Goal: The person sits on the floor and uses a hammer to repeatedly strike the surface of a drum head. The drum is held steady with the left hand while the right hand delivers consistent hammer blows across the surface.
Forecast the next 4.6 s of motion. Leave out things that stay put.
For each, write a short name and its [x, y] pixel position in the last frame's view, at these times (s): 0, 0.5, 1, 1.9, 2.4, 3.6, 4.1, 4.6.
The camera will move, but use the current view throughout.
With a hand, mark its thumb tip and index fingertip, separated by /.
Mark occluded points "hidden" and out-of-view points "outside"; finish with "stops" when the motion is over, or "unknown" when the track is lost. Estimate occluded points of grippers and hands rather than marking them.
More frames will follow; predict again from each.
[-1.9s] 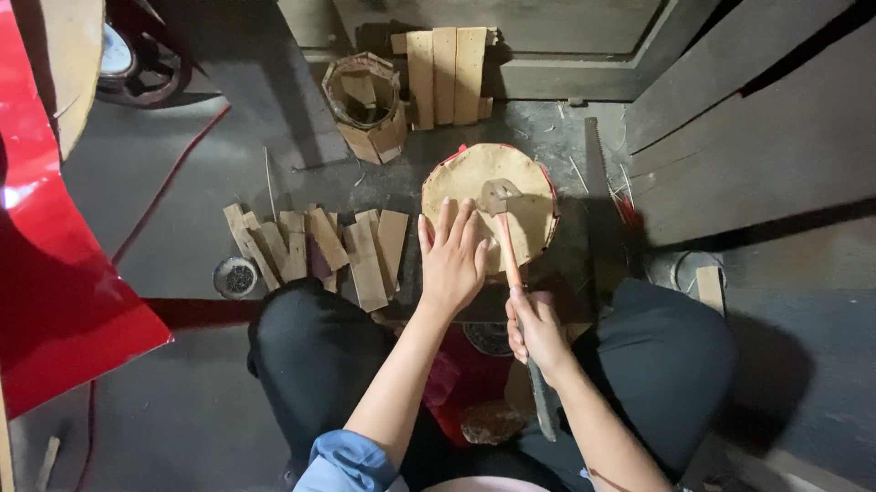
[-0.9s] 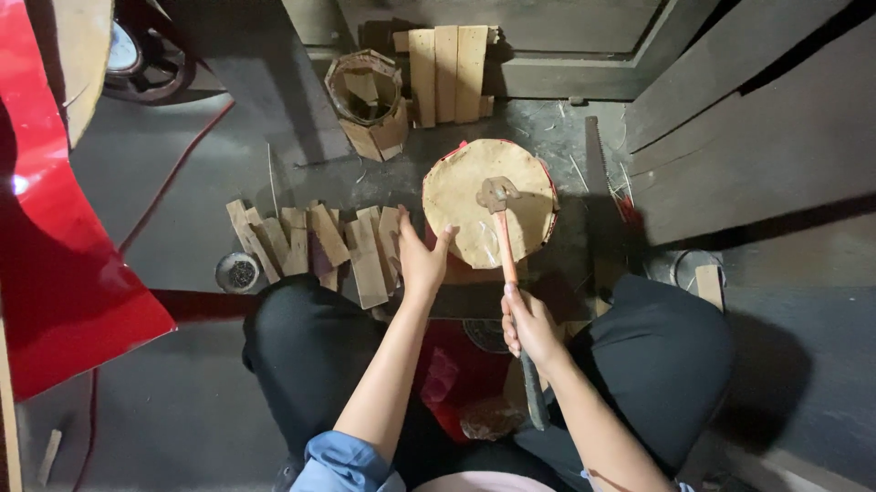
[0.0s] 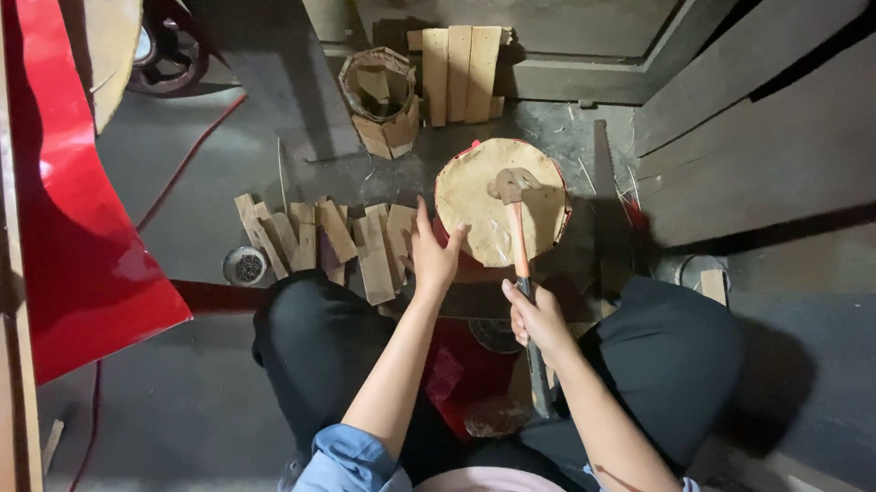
claw hammer with orange and black handle: [523, 271] [552, 337] [525, 341] [567, 343] [572, 344] [573, 343] [566, 346] [557, 295]
right hand: [503, 282]/[512, 302] [531, 353]/[539, 371] [509, 357]/[527, 378] [546, 360]/[554, 374] [552, 361]/[567, 382] [552, 360]/[565, 378] [546, 363]/[559, 381] [534, 312]/[537, 329]

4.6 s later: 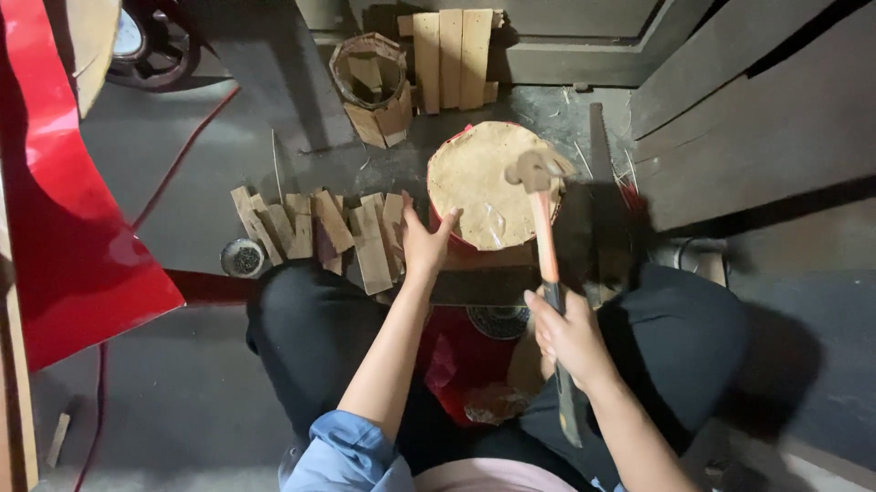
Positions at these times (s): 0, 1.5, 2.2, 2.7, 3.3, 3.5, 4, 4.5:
claw hammer with orange and black handle: [550, 276] [519, 265] [520, 265] [538, 284] [559, 333] stops
left hand: [456, 205]/[406, 193] [457, 214]/[446, 182] stops
right hand: [528, 294]/[532, 311] [502, 283]/[506, 297] [520, 267]/[513, 298] [539, 283]/[529, 318] [559, 338]/[554, 379] [558, 338]/[554, 381] [557, 338]/[551, 374] [558, 339]/[549, 372]

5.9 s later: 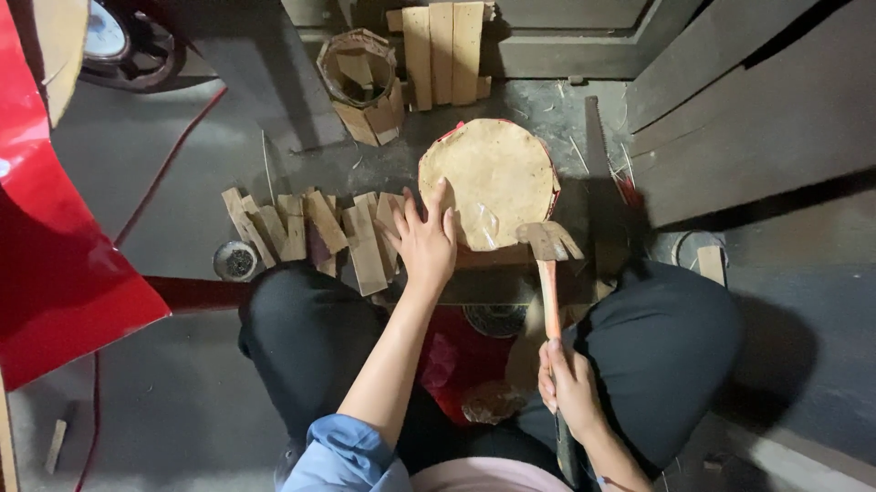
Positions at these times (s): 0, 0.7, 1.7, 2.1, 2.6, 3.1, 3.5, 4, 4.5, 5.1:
claw hammer with orange and black handle: [553, 333] [558, 334] [522, 323] [513, 321] [510, 321] [564, 319] [562, 327] [488, 262] [485, 236] [548, 230]
left hand: [450, 212]/[441, 181] [450, 211]/[441, 181] [450, 208]/[383, 198] [450, 208]/[375, 207] [449, 209]/[377, 206] [451, 210]/[377, 203] [450, 210]/[376, 203] [452, 210]/[387, 204] stops
right hand: [553, 340]/[546, 373] [557, 339]/[547, 373] [522, 329]/[524, 363] [512, 329]/[518, 364] [509, 328]/[516, 362] [551, 330]/[564, 374] [543, 343]/[558, 369] [476, 283]/[485, 303] [469, 254]/[478, 273] [521, 247]/[530, 265]

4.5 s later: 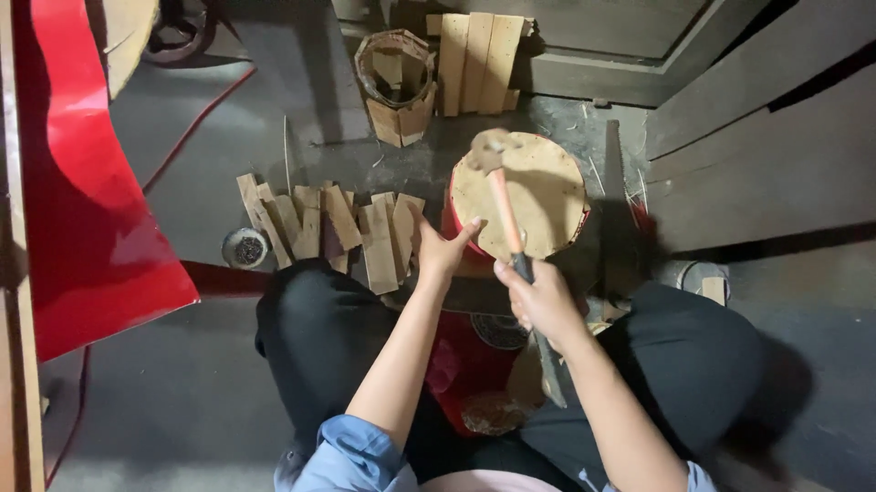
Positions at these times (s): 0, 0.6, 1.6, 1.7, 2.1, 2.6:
claw hammer with orange and black handle: [516, 250] [580, 250] [679, 309] [638, 304] [599, 287] [621, 267]
left hand: [479, 218]/[409, 203] [479, 219]/[409, 204] [462, 212]/[439, 208] [462, 216]/[442, 213] [497, 205]/[468, 203] [507, 205]/[475, 208]
right hand: [499, 267]/[505, 287] [552, 265]/[559, 283] [709, 359]/[719, 368] [694, 356]/[703, 365] [625, 300]/[626, 309] [614, 267]/[608, 279]

